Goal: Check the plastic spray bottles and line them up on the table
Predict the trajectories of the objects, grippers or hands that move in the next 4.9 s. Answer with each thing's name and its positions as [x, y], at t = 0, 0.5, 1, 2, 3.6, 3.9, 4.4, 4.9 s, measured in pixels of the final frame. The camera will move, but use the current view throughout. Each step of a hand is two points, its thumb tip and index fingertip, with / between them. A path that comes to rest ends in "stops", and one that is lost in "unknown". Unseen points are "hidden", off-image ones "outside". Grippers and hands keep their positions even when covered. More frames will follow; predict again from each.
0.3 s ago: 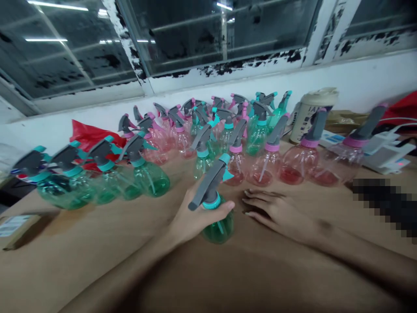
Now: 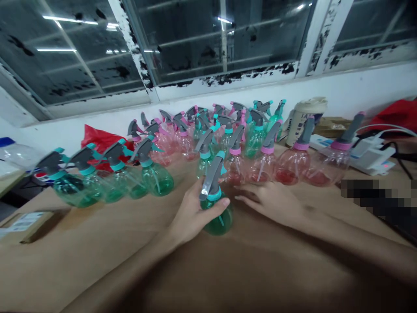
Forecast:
green spray bottle with grey and teal trigger: [216, 203] [174, 196] [177, 176] [177, 170] [189, 160] stops
green spray bottle with grey and teal trigger: [206, 161] [206, 161] [207, 166] [210, 174] [230, 197] stops
left hand: [225, 198]/[222, 182] [179, 190]/[174, 185] [181, 172]/[177, 163] [172, 174]/[164, 157] [234, 182]/[233, 182] [235, 183]/[239, 180] [237, 182]/[241, 173] [237, 181]/[243, 169]
right hand: [241, 197]/[236, 190] [213, 177]/[217, 160] [198, 168]/[214, 155] [197, 180]/[217, 168] [257, 214]/[247, 198] [257, 215]/[246, 195] [257, 215]/[246, 196] [257, 237]/[246, 205]

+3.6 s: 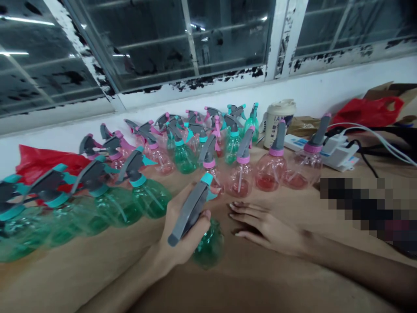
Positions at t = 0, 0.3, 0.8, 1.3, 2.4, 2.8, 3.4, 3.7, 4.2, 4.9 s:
left hand: [207, 212]/[205, 212] [208, 213]/[212, 209] [210, 211]/[214, 198] [211, 209]/[217, 193] [209, 212]/[216, 209] [210, 216]/[220, 197] [208, 215]/[217, 203] [209, 215]/[216, 207] [208, 216]/[217, 198] [208, 218]/[217, 197]
right hand: [241, 237]/[230, 217] [242, 238]/[228, 214] [242, 238]/[228, 214] [244, 266]/[229, 227] [249, 256]/[232, 227] [245, 244]/[234, 216] stops

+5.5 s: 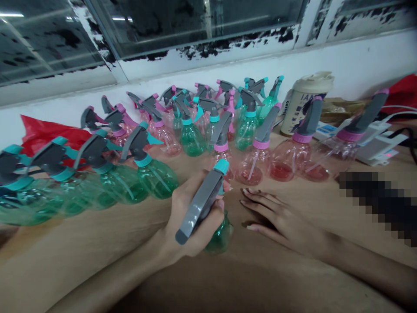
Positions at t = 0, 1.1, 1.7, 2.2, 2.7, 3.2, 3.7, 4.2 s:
green spray bottle with grey and teal trigger: [214, 217] [214, 218] [213, 221] [213, 224] [209, 229] [205, 234] [184, 191] [186, 173]
pink spray bottle with grey and pink trigger: [222, 154] [222, 154] [222, 154] [222, 154] [222, 154] [222, 154] [220, 160] [224, 164]
left hand: [219, 202]/[227, 192] [220, 199]/[228, 184] [221, 198]/[224, 198] [231, 207]/[223, 191] unknown
right hand: [253, 228]/[242, 203] [252, 228]/[242, 203] [252, 228]/[242, 203] [252, 229]/[241, 203] [251, 223]/[241, 201] [227, 167]/[234, 145] [212, 165]/[227, 153] [215, 171]/[230, 160]

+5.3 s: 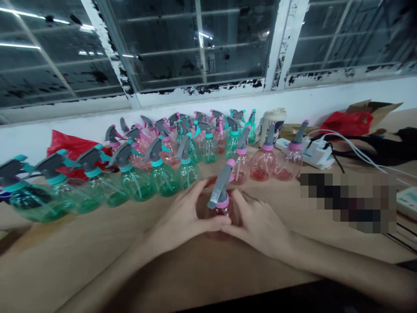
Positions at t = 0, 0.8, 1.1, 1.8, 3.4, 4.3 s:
pink spray bottle with grey and pink trigger: [222, 209] [225, 204] [227, 197] [227, 196] [231, 192] [228, 189]
left hand: [225, 217]/[217, 178] [230, 189]/[231, 185] [231, 185]/[228, 183] [231, 187]/[233, 177] [237, 180]/[239, 173] [232, 179]/[236, 170]
right hand: [215, 224]/[228, 205] [269, 201]/[266, 198] [266, 201]/[263, 191] [267, 203]/[264, 190] [245, 204]/[240, 194] [245, 212]/[238, 195]

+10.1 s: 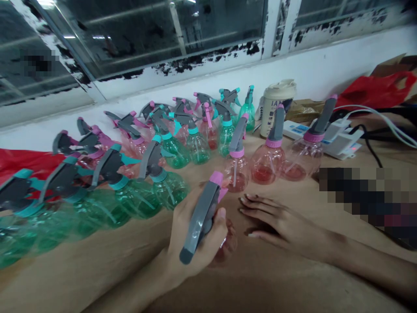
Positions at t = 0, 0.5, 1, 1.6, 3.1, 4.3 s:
pink spray bottle with grey and pink trigger: [216, 230] [216, 233] [216, 232] [217, 233] [204, 183] [202, 172]
left hand: [222, 212]/[232, 194] [221, 214]/[227, 211] [225, 212]/[231, 195] [227, 209]/[230, 195] [177, 280]/[183, 265] [238, 266]/[244, 262]
right hand: [254, 236]/[240, 211] [254, 236]/[241, 211] [254, 236]/[240, 211] [252, 233]/[241, 210] [198, 195]/[207, 161] [234, 168]/[247, 146]

